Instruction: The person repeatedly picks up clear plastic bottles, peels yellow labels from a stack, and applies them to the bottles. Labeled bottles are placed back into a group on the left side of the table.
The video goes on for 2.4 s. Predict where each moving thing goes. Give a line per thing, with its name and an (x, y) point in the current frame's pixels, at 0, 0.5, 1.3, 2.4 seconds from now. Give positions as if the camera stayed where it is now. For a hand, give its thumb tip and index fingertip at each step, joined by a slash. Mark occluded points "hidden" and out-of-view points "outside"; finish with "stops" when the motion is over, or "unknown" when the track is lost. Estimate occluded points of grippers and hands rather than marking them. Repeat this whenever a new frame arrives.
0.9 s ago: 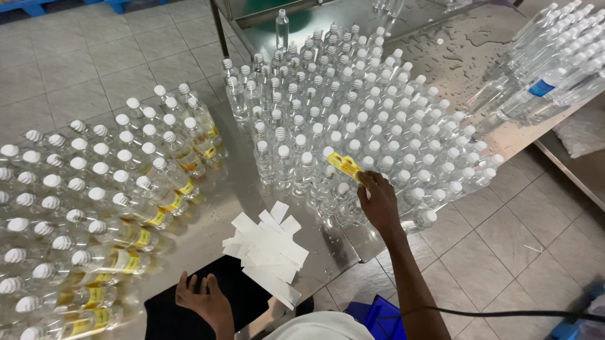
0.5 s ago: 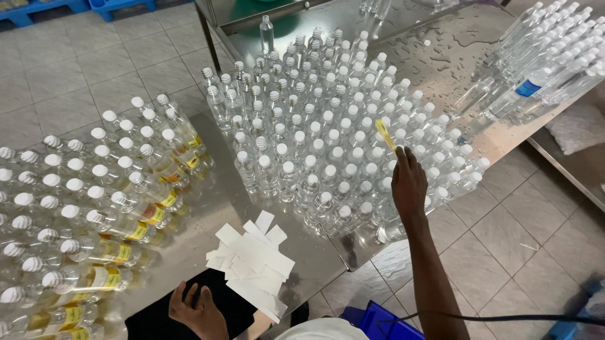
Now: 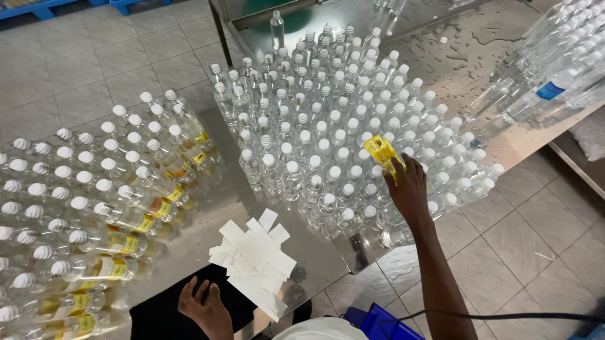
stack of yellow labels: (384, 155) (383, 157) (385, 158) (372, 177)
clear plastic bottle with white cap: (324, 214) (324, 214) (305, 222) (192, 312)
left hand: (212, 284)/(195, 279) (295, 244)/(289, 228) (319, 220)/(296, 207) (182, 306)/(169, 297)
right hand: (385, 174)/(391, 160) (393, 180)/(396, 170) (402, 171)/(410, 164) (255, 270)/(252, 258)

